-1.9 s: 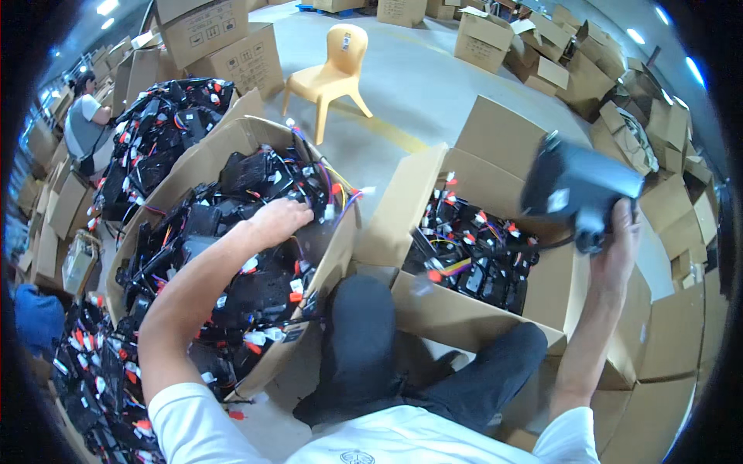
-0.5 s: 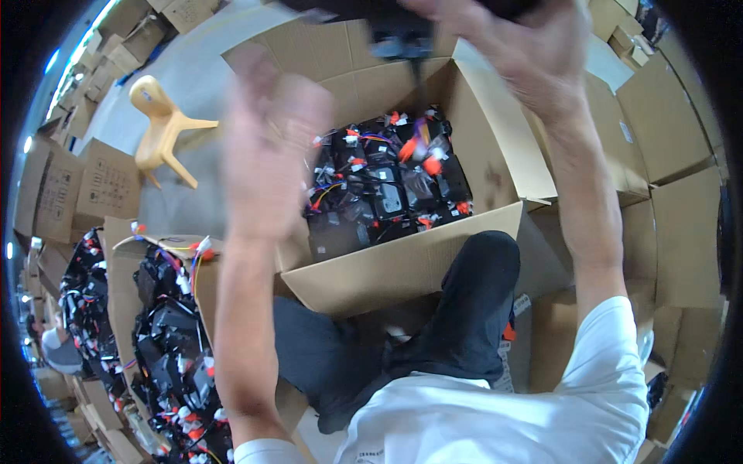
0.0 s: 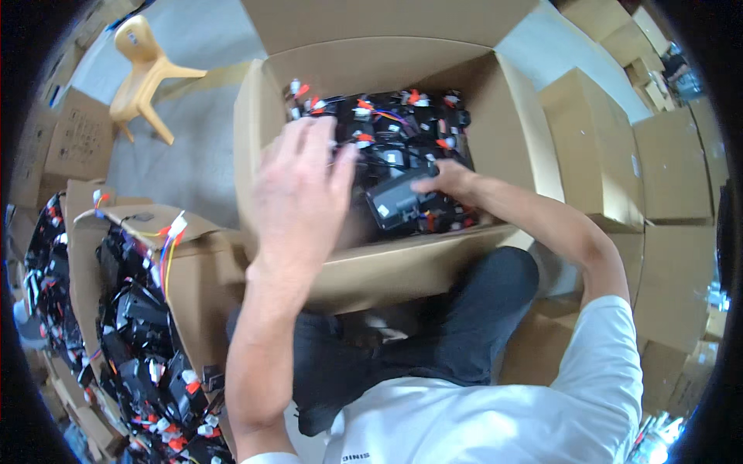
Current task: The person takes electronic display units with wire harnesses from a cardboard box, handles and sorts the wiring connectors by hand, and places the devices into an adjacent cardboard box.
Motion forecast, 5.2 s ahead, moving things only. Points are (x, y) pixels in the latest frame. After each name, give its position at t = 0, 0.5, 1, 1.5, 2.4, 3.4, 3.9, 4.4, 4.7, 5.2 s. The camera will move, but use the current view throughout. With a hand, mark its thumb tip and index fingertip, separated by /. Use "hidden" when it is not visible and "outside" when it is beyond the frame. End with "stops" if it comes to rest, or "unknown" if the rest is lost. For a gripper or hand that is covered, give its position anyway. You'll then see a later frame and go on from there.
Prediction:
black display unit with wire harness: (402, 200) (424, 200) (418, 192) (418, 192) (418, 192) (418, 192) (418, 192) hidden hidden hidden
black display unit with wire harness: hidden (108, 423) (110, 417) outside hidden (500, 103) (466, 199) hidden hidden hidden
black display unit with wire harness: hidden (191, 381) (191, 381) (191, 381) (63, 245) (454, 80) (462, 194) (436, 184) (445, 170) (445, 170)
black display unit with wire harness: hidden (146, 357) (146, 357) (146, 357) (146, 357) (146, 357) (146, 357) (146, 357) (146, 340) (121, 334)
left hand: (350, 149)/(334, 123) (284, 240)/(256, 219) (110, 395)/(104, 396) (261, 459)/outside unknown
right hand: (422, 185)/(428, 168) (431, 200)/(440, 180) (420, 192)/(419, 177) (238, 377)/(217, 361) (114, 423)/(96, 307) (519, 101)/(520, 79) (483, 199)/(485, 183) (439, 199)/(430, 185) (436, 181)/(430, 164) (382, 240)/(361, 208)

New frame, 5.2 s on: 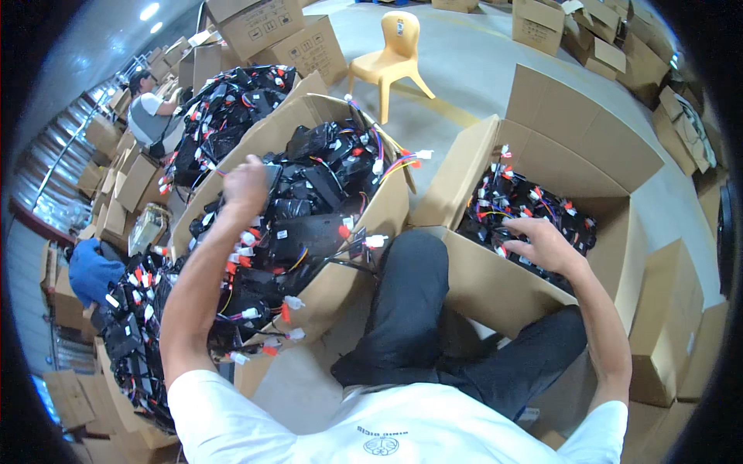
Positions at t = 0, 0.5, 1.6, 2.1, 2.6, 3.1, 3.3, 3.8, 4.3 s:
black display unit with wire harness: (265, 180) (398, 121) (450, 200) (504, 271) (490, 351) (562, 291) (580, 250) (554, 206) (532, 172)
left hand: (258, 176)/(251, 162) (326, 114)/(323, 86) (169, 102)/(188, 109) (398, 156)/(427, 169) (483, 309)/(483, 305) (526, 257)/(536, 265) (544, 195)/(552, 212) (513, 160)/(530, 174) (520, 187)/(519, 184)
right hand: (513, 248)/(511, 226) (432, 159)/(429, 125) (470, 231)/(468, 204) (528, 294)/(510, 272) (528, 357)/(543, 316) (587, 308)/(612, 257) (610, 246)/(621, 206) (571, 198)/(580, 179) (550, 172)/(540, 173)

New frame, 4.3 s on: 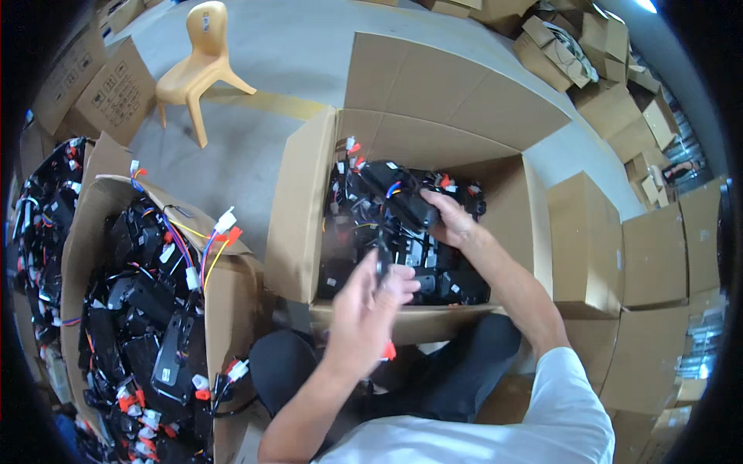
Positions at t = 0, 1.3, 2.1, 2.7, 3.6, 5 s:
black display unit with wire harness: (398, 194) (350, 172) stops
black display unit with wire harness: (174, 354) (179, 331) (363, 231) (348, 391) (384, 388) (566, 136)
black display unit with wire harness: hidden hidden (164, 380) (48, 313) (436, 353) (546, 136)
left hand: (403, 282)/(395, 256) (164, 368)/(149, 346) (173, 392)/(144, 345) unknown
right hand: (424, 183)/(408, 184) (352, 246)/(351, 237) (385, 344)/(388, 283) outside/(450, 410) (476, 430)/(452, 367) (590, 166)/(563, 145)

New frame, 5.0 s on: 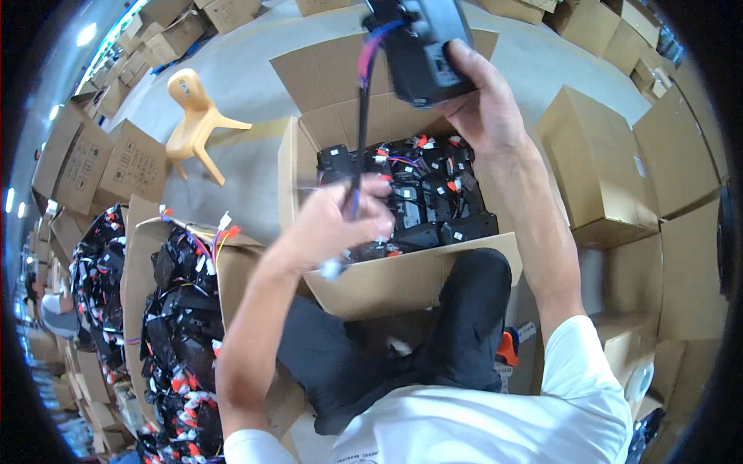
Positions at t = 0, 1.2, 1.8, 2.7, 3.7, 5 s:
black display unit with wire harness: (430, 46) (377, 165) (414, 152) stops
black display unit with wire harness: (406, 60) (356, 178) (345, 177) (345, 177) hidden hidden
black display unit with wire harness: hidden (233, 355) (199, 358) (239, 253) (415, 85) (378, 155)
black display unit with wire harness: hidden hidden hidden (215, 293) (396, 42) (372, 156)
left hand: (362, 215)/(367, 193) (228, 378)/(211, 347) (184, 382)/(161, 354) (179, 337)/(174, 315) (394, 165)/(397, 149) (187, 337)/(153, 329)
right hand: (450, 58)/(419, 57) (377, 189)/(388, 179) (336, 260)/(336, 251) (203, 267)/(214, 279) (407, 58)/(402, 55) (429, 225)/(429, 221)

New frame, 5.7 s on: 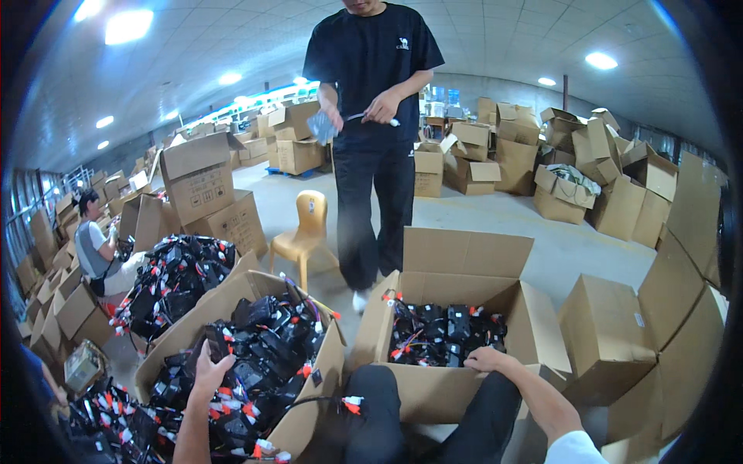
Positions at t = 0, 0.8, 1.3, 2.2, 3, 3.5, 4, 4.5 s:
black display unit with wire harness: (214, 347) (223, 343) (224, 341) (229, 340) (236, 336) (245, 334) (239, 339) (241, 341)
left hand: (233, 359)/(224, 346) (240, 359)/(225, 340) (242, 356)/(225, 337) (245, 355)/(228, 336) (252, 353)/(230, 333) stops

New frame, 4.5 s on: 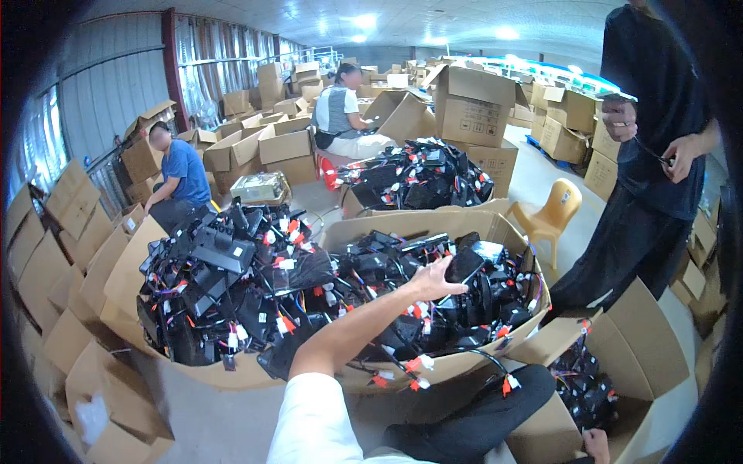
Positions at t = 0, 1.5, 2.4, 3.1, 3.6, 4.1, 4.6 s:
black display unit with wire harness: (463, 267) (488, 278) hidden hidden (454, 259) (452, 271) (456, 265)
left hand: (467, 290)/(450, 256) (482, 292)/(481, 261) unknown
right hand: (588, 434)/(590, 440) (592, 437)/(592, 441) (598, 430)/(594, 434) (588, 434)/(584, 438) (592, 460)/outside (586, 435)/(587, 447) (581, 425)/(580, 435)

